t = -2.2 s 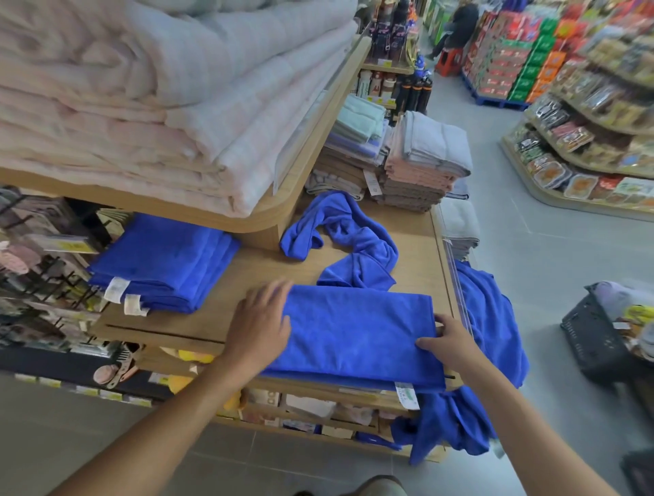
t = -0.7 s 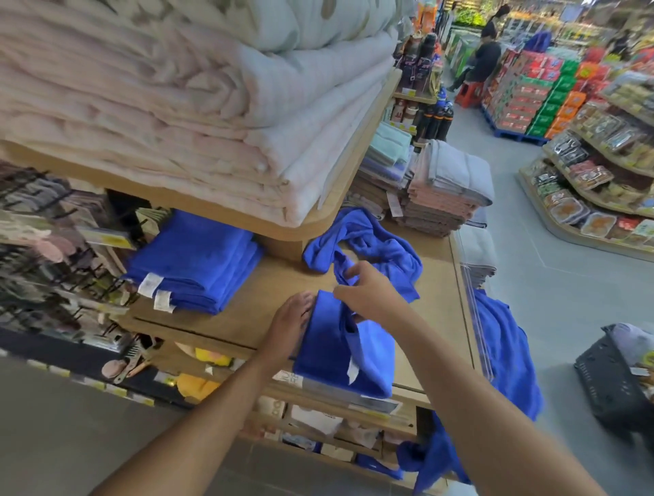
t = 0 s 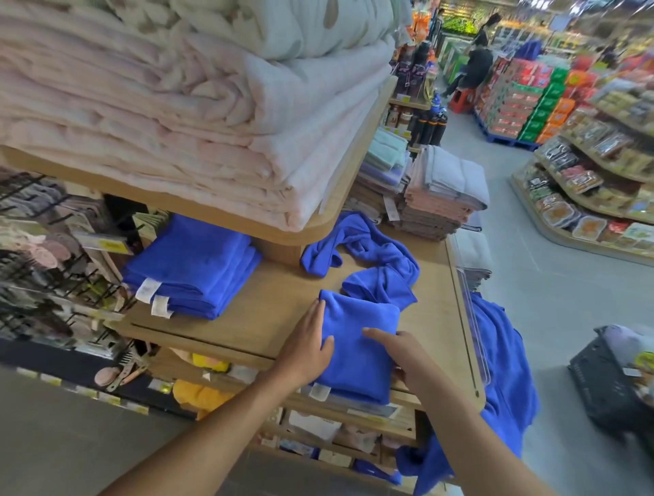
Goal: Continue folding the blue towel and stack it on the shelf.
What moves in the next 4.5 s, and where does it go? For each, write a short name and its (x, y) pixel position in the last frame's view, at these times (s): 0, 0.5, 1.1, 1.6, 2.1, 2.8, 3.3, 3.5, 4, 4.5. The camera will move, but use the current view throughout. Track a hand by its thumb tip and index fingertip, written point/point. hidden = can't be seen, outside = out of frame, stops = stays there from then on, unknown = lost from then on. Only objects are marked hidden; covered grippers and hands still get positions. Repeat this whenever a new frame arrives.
blue towel with white tag: (356, 346) (322, 316) (174, 244) (172, 236) (189, 262) stops
blue towel with white tag: (373, 253) (373, 253) (373, 253) (373, 253) (373, 253) (371, 288) (374, 285) (381, 292) (409, 315) (435, 276)
left hand: (329, 336)/(319, 300) (294, 317)/(301, 311) (138, 250)/(138, 250) (138, 251)/(120, 224) (237, 303)/(254, 290) (354, 292)/(354, 272) (383, 301)/(370, 305) (368, 284)/(365, 289) (385, 234)/(386, 240) (443, 146)/(453, 156)
right hand: (360, 332)/(371, 339) (335, 303)/(336, 285) (206, 253)/(206, 249) (209, 234)/(214, 235) (342, 296)/(342, 279) (381, 354)/(367, 334) (396, 338)/(404, 309) (409, 327)/(415, 326) (421, 387)/(427, 369) (450, 378)/(447, 366)

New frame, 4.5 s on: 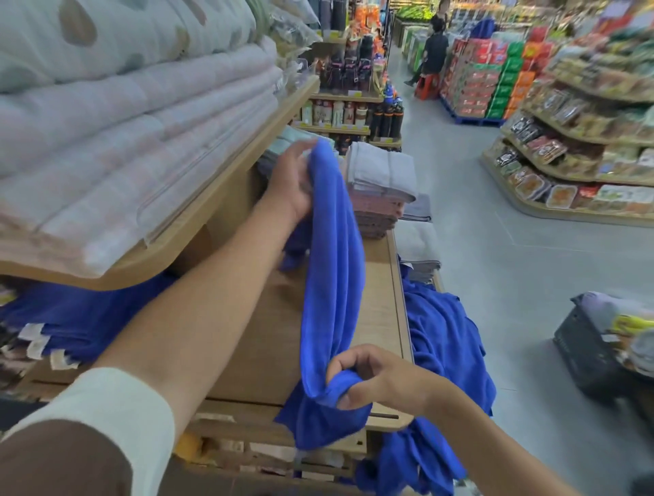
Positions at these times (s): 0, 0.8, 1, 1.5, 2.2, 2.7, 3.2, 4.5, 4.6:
blue towel with white tag: (332, 286) (323, 347) (328, 346) (341, 341) (345, 345) (338, 335) (345, 360) (347, 376) (343, 371)
left hand: (323, 147)/(333, 156) (270, 314)/(269, 324) (283, 288)/(273, 304) (367, 288)/(381, 289) (342, 296)/(331, 298) (316, 277)/(327, 261) (300, 304)/(314, 302) (325, 305)/(337, 301) (321, 293)/(334, 293)
right hand: (332, 404)/(327, 391) (333, 368)/(343, 358) (328, 365)/(317, 347) (332, 389)/(326, 380) (333, 384)/(346, 381) (323, 352)/(338, 367) (350, 344)/(350, 348) (335, 311)/(336, 313) (333, 296)/(336, 301)

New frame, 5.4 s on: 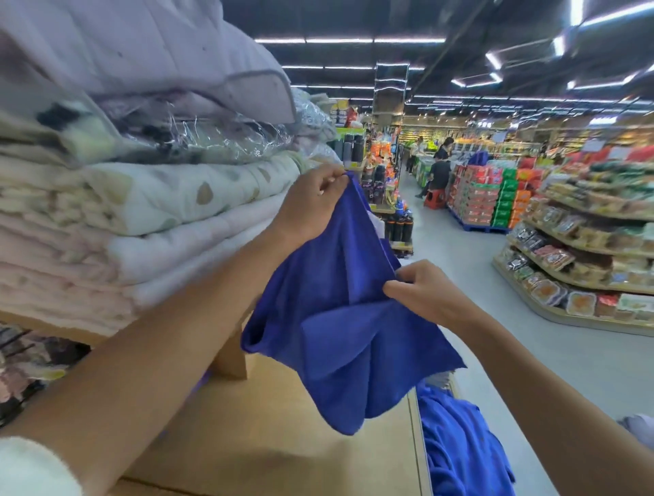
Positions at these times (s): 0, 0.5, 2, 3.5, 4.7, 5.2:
blue towel with white tag: (337, 312) (342, 273) (322, 432) (320, 455) (321, 448) (323, 461)
left hand: (342, 178)/(346, 185) (290, 131)/(295, 144) (251, 344)/(251, 336) (271, 357)/(288, 348) (240, 421)/(244, 416) (296, 431)/(298, 407)
right hand: (393, 290)/(411, 296) (441, 277)/(435, 281) (391, 343)/(398, 335) (387, 369)/(381, 361) (417, 462)/(408, 456) (328, 442)/(332, 412)

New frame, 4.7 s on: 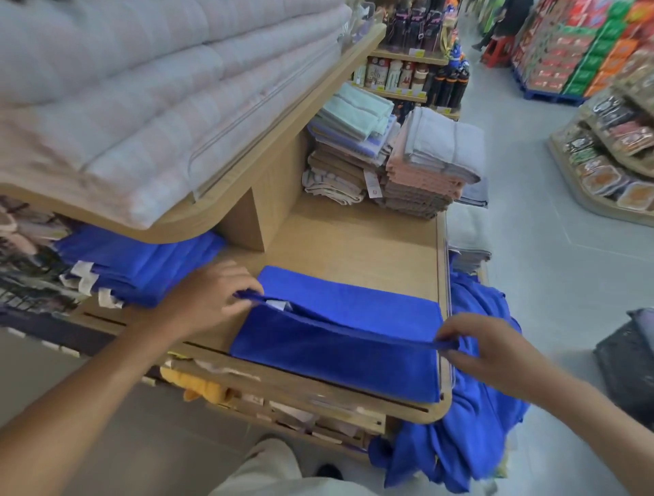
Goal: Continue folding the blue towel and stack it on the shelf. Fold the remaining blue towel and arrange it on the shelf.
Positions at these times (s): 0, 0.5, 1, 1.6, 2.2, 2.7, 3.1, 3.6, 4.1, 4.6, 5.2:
blue towel with white tag: (342, 332) (341, 336) (337, 332) (344, 326) (323, 315) (291, 320) (296, 315) (256, 298) (122, 219) (135, 209) (144, 219)
left hand: (255, 299)/(258, 294) (315, 310)/(318, 286) (308, 317)/(305, 283) (324, 336)/(325, 299) (311, 317)/(315, 294) (237, 290)/(246, 283) (246, 310)/(247, 284) (189, 271)/(215, 275) (51, 187)/(67, 178) (80, 207)/(68, 165) (94, 216)/(96, 197)
right hand: (445, 355)/(439, 350) (349, 323)/(354, 295) (362, 336)/(385, 306) (391, 341)/(414, 333) (329, 276)/(337, 269) (275, 286)/(278, 290) (284, 306)/(301, 306) (236, 291)/(254, 270) (120, 214)/(113, 215) (121, 224)/(125, 228) (138, 238)/(145, 245)

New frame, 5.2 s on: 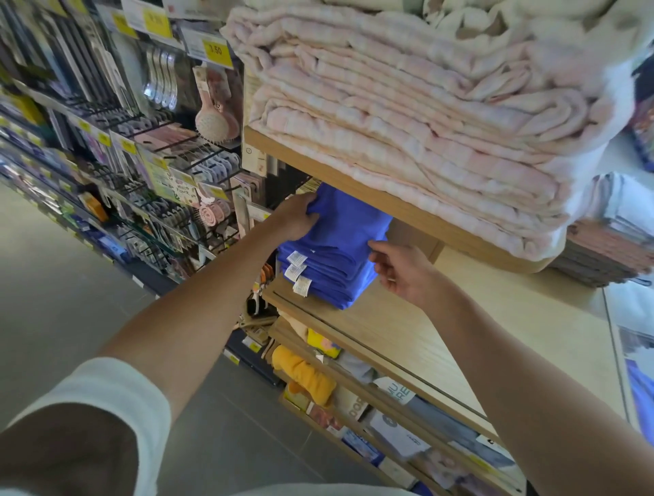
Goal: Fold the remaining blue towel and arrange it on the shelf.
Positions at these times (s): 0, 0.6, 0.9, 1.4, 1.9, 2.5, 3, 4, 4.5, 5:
blue towel with white tag: (342, 223) (341, 244) stops
blue towel with white tag: hidden outside outside outside outside outside (557, 392) (508, 346) (641, 422) outside
left hand: (317, 213)/(315, 197) (454, 352)/(461, 343) (580, 412)/(565, 380) (606, 415)/(598, 382) outside/(646, 424) outside (470, 321)/(449, 288) (430, 346)/(416, 343) (512, 391)/(536, 388) (622, 429)/(608, 426)
right hand: (366, 243)/(368, 251) (508, 357)/(504, 348) outside (642, 459)/outside outside outside outside (535, 407)/(525, 386) outside outside

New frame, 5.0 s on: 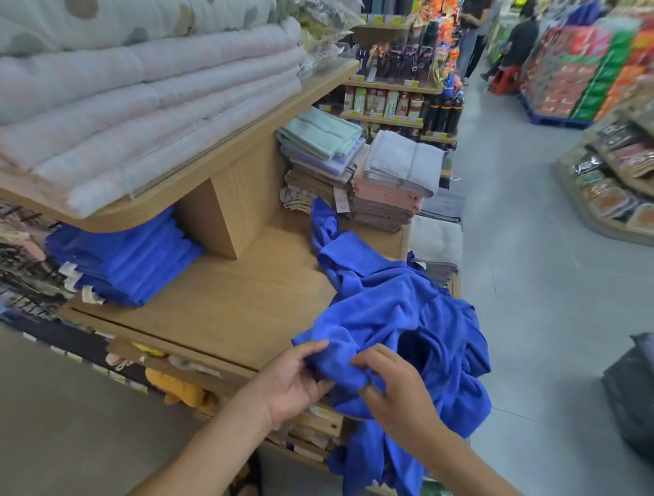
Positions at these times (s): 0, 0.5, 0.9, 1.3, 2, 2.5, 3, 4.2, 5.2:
blue towel with white tag: (373, 307) (365, 329) (366, 309) (361, 314) (347, 321) (366, 314) (369, 312) (315, 146) (278, 369)
left hand: (331, 346)/(344, 347) (330, 259)/(318, 258) (363, 204)/(370, 186) (321, 271)/(316, 267) (291, 247)/(290, 251) (365, 227)/(386, 231) (386, 224)/(396, 221) outside (164, 265)/(166, 268)
right hand: (357, 383)/(350, 372) (376, 364)/(381, 407) (382, 371)/(378, 408) (364, 353)/(363, 387) (370, 333)/(361, 347) (373, 225)/(374, 224) (385, 209)/(408, 239) (432, 179)/(474, 205) (384, 292)/(386, 299)

